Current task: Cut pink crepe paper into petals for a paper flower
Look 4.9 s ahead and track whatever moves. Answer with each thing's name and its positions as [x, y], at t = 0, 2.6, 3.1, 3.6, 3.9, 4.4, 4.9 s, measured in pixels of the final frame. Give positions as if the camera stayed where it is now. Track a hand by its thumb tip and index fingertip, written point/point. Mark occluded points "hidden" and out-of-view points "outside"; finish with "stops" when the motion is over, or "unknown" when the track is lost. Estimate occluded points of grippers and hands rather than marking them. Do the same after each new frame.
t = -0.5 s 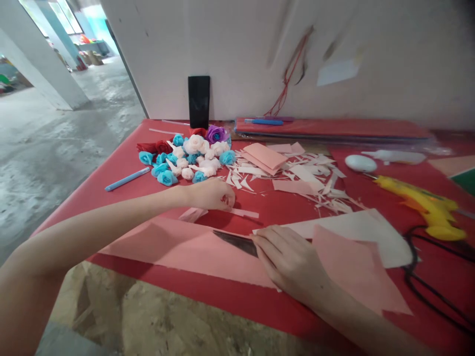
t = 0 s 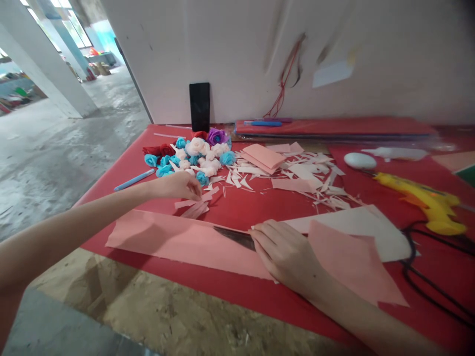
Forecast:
folded pink crepe paper square: [345, 259] [344, 266] [349, 268] [269, 208] [259, 193] [250, 214] [259, 194]
left hand: [199, 199]/[199, 201] [305, 264]/[319, 257] [315, 259]/[324, 258] [235, 211]/[261, 211] [223, 202]/[240, 187] [240, 208]/[221, 223] [242, 209]/[240, 227]

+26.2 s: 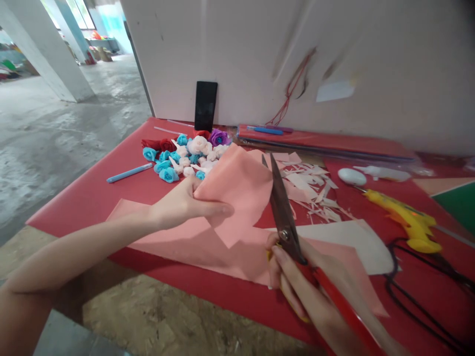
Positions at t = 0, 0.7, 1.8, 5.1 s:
scissors with red and yellow handles: [292, 247] [306, 227] [336, 214] [272, 255]
folded pink crepe paper square: [236, 193] [239, 213] [260, 235] [231, 191]
left hand: [233, 212]/[218, 218] [234, 229]/[215, 231] [248, 236]/[234, 233] [230, 201]/[213, 215]
right hand: [269, 247]/[269, 257] [274, 231]/[274, 222] [290, 226]/[298, 209] [254, 264]/[248, 260]

